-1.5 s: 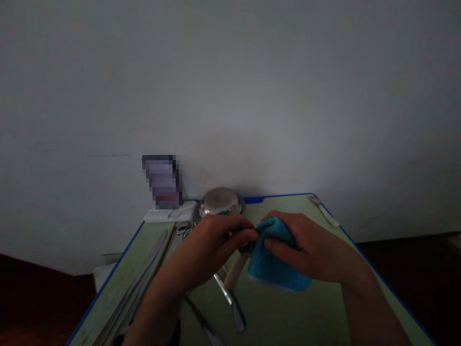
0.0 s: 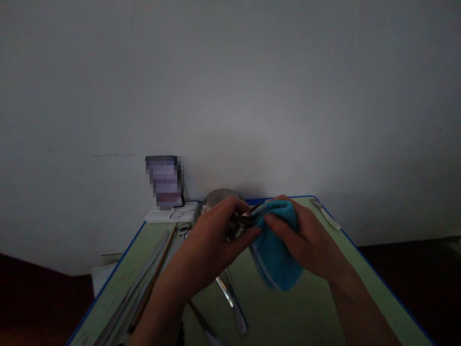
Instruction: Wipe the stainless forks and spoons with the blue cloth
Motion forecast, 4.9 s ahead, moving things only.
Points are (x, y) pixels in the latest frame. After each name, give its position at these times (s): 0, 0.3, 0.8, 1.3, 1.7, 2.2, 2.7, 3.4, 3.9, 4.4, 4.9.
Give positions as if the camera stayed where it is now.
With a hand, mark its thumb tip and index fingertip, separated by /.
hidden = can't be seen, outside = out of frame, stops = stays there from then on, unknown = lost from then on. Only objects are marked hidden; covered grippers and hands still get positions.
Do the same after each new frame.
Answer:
blue cloth: (277, 248) (287, 261) (302, 279) (305, 282) (312, 284) (330, 277) (309, 278) (315, 288) (320, 293) (312, 285) (298, 288)
small fork with a cream handle: (239, 223) (245, 226) (252, 235) (253, 242) (251, 249) (235, 233) (251, 251) (249, 253) (252, 259) (253, 261) (253, 271)
left hand: (257, 230)/(250, 218) (260, 235)/(257, 229) (253, 246)/(261, 245) (258, 250)/(261, 248) (259, 257)/(263, 263) (245, 237)/(245, 239) (259, 255)/(258, 261) (259, 262)/(260, 259) (259, 271)/(262, 270) (256, 271)/(255, 267) (261, 284)/(260, 280)
right hand: (266, 216)/(264, 219) (271, 218)/(269, 225) (275, 232)/(266, 232) (284, 242)/(279, 242) (276, 238)/(274, 240) (296, 231)/(297, 237) (279, 238)/(276, 242) (279, 254)/(276, 250) (277, 260)/(274, 253) (270, 249)/(264, 244) (268, 264)/(273, 262)

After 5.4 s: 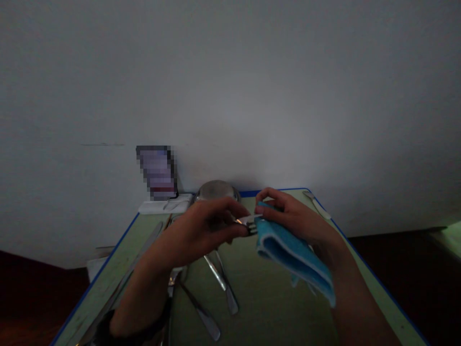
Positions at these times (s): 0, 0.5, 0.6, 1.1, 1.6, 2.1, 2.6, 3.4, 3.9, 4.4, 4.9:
blue cloth: (291, 252) (292, 269) (295, 279) (306, 287) (316, 251) (293, 221) (273, 236) (283, 248) (287, 221) (274, 203) (253, 219)
small fork with a cream handle: (238, 224) (236, 247) (237, 252) (250, 257) (241, 240) (242, 219) (240, 226) (248, 226) (236, 217) (241, 221) (241, 223)
left hand: (246, 236)/(246, 226) (243, 258)/(250, 243) (246, 264)/(252, 248) (261, 271)/(271, 251) (251, 251)/(250, 235) (251, 236)/(244, 241) (252, 237)/(243, 252) (259, 235)/(244, 257) (246, 221)/(233, 244) (247, 233)/(247, 225) (252, 231)/(239, 243)
right hand: (255, 214)/(254, 210) (251, 246)/(246, 237) (254, 251)/(248, 238) (256, 247)/(248, 233) (288, 211)/(280, 202) (287, 196)/(291, 186) (279, 212)/(267, 207) (262, 222)/(263, 230) (278, 193)/(272, 211) (287, 186)/(269, 188) (267, 207)/(253, 205)

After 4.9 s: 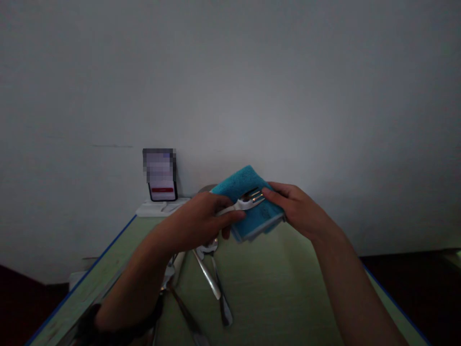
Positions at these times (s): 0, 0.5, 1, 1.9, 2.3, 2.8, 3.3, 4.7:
blue cloth: (249, 204) (262, 172) (254, 188) (259, 188) (259, 192) (278, 176) (260, 186) (264, 186)
small fork with a cream handle: (237, 207) (237, 193) (239, 198) (236, 197) (237, 201) (237, 193) (243, 198) (239, 180)
left hand: (248, 213)/(234, 228) (243, 200)/(241, 215) (250, 205)/(245, 218) (246, 203)/(241, 218) (244, 207)/(242, 216) (240, 199)/(235, 215) (250, 204)/(245, 218) (253, 191)/(243, 208)
right hand: (262, 190)/(250, 192) (280, 172)/(271, 161) (255, 191)/(264, 180) (270, 183)/(258, 182) (259, 189)/(250, 187) (282, 175)/(277, 167) (270, 174)/(258, 163) (272, 181)/(262, 185)

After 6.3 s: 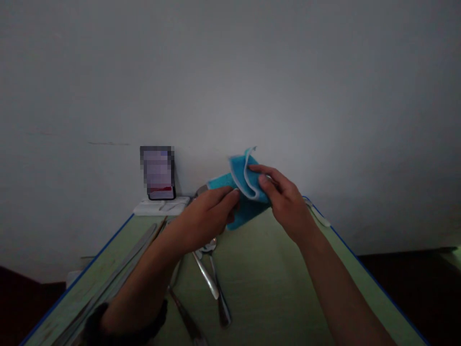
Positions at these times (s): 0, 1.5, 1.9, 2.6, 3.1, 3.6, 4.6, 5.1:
blue cloth: (243, 188) (262, 192) (267, 195) (263, 197) (263, 197) (260, 193) (265, 237) (273, 248)
small fork with a cream handle: (237, 192) (252, 197) (232, 221) (235, 217) (244, 219) (227, 192) (226, 205) (237, 228)
left hand: (243, 193)/(237, 214) (248, 214)/(242, 221) (235, 212)/(235, 231) (245, 230)/(236, 239) (251, 232)/(243, 225) (236, 183)/(225, 162) (235, 194)/(232, 198) (238, 224)/(232, 239)
right hand: (259, 178)/(254, 169) (270, 177)/(270, 179) (278, 170)/(283, 192) (269, 176)/(273, 193) (272, 173)/(282, 196) (270, 178)/(254, 187) (240, 216)/(250, 229) (252, 239)/(258, 239)

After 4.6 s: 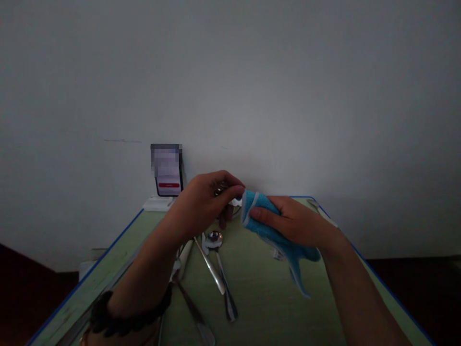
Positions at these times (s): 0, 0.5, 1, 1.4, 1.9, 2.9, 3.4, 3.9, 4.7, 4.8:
blue cloth: (277, 234) (284, 245) (293, 249) (290, 249) (285, 231) (288, 245) (287, 250) (295, 251) (303, 250) (304, 250)
small fork with a cream handle: (238, 202) (248, 225) (238, 218) (241, 222) (240, 205) (252, 225) (250, 229) (250, 225) (235, 221) (234, 219)
left hand: (247, 191)/(244, 195) (250, 220)/(243, 235) (238, 212)/(231, 226) (251, 216)/(249, 227) (233, 196)/(237, 210) (247, 228)/(241, 237) (251, 237)/(249, 242) (239, 233)/(237, 238) (231, 228)/(221, 241) (235, 227)/(224, 241)
right hand: (253, 213)/(261, 226) (264, 236)/(268, 236) (272, 235)/(268, 233) (262, 236)/(264, 238) (275, 217)/(270, 217) (269, 227)/(265, 227) (256, 239)/(262, 240) (270, 236)/(273, 236) (273, 224)/(285, 232) (269, 223)/(279, 232)

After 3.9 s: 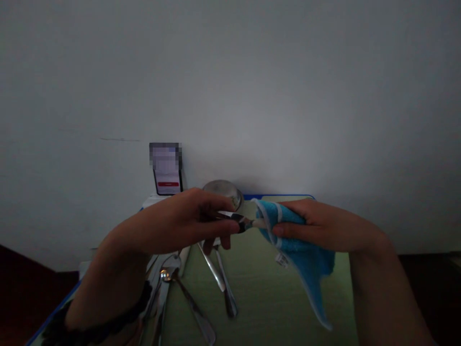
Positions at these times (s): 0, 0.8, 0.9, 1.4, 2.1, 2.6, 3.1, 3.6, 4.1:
blue cloth: (300, 250) (307, 248) (307, 248) (303, 252) (288, 263) (289, 256) (291, 259) (289, 253) (273, 248)
small fork with a cream handle: (252, 223) (237, 219) (236, 216) (249, 224) (252, 227) (248, 223) (257, 219) (260, 220) (243, 207)
left hand: (241, 231)/(239, 237) (233, 226)/(223, 240) (237, 225)/(225, 240) (250, 231)/(234, 247) (250, 231)/(236, 245) (247, 226)/(231, 242) (250, 221)/(249, 223) (249, 215)/(245, 224) (229, 207)/(229, 216)
right hand: (273, 234)/(275, 234) (276, 222)/(288, 230) (272, 221)/(282, 230) (271, 222)/(279, 231) (265, 236)/(266, 238) (278, 228)/(272, 226) (267, 227)/(264, 229) (263, 218)/(265, 225) (255, 217)/(262, 226)

